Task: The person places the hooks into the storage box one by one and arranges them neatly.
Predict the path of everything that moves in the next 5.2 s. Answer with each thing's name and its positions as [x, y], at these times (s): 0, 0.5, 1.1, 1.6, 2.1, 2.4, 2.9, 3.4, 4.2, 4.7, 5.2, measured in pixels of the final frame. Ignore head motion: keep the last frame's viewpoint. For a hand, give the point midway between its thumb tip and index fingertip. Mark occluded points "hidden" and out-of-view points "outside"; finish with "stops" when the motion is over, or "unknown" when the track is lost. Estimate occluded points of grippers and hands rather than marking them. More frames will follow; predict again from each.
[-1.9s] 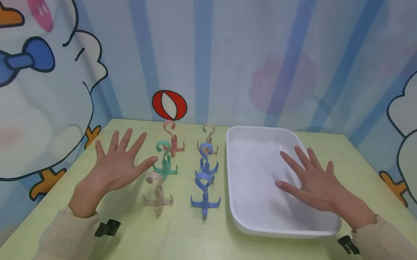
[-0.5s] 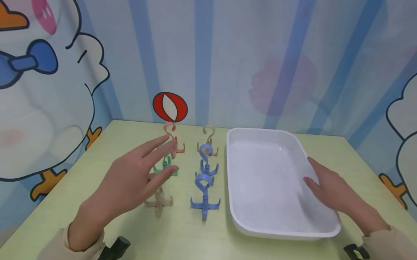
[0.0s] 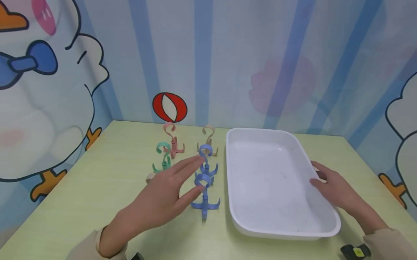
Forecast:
blue plastic four-prong hook: [205, 199] [205, 199] [205, 198] [207, 197] [205, 195] [206, 195] [206, 193] [210, 185] [235, 173] [243, 169] [247, 164]
left hand: [204, 170] [207, 172] [204, 175] [208, 175] [208, 171] [207, 167] [207, 163] [210, 153] [234, 142] [240, 139] [246, 134]

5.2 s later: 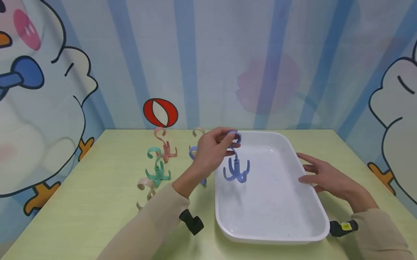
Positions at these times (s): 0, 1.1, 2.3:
blue plastic four-prong hook: [237, 162] [250, 154] hidden
left hand: [234, 134] [250, 127] unknown

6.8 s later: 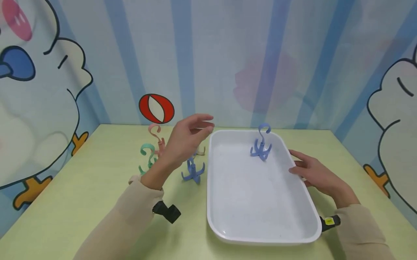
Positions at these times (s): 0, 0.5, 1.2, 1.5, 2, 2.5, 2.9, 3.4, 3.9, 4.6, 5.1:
beige plastic four-prong hook: [134, 180] [134, 180] [134, 180] [134, 180] [134, 180] [144, 197] [145, 196] [147, 196] [152, 196] [174, 184] [185, 177]
left hand: [212, 125] [201, 139] [184, 149] [175, 152] [162, 162] [157, 174] [155, 174] [158, 167] [162, 159] [183, 151] [194, 144]

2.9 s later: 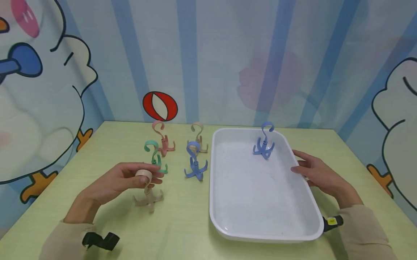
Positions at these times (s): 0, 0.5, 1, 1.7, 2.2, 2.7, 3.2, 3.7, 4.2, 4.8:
beige plastic four-prong hook: [149, 192] [150, 193] [155, 192] [178, 181] [188, 175] [197, 171] [206, 168] [213, 164] [221, 157] [226, 150]
left hand: [158, 171] [161, 164] [166, 157] [187, 148] [197, 142] [205, 139] [213, 136] [220, 131] [228, 124] [233, 120]

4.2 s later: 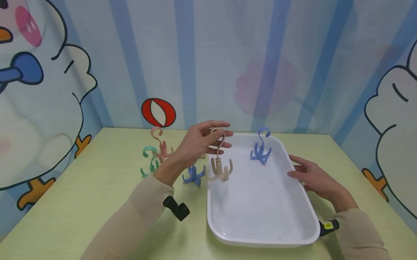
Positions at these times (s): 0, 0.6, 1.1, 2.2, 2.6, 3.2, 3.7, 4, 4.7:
beige plastic four-prong hook: [218, 161] [223, 154] [226, 153] [232, 149] stops
left hand: [225, 129] [230, 125] [233, 125] [238, 125] [239, 127] [239, 129] [239, 130] [242, 131] [241, 120]

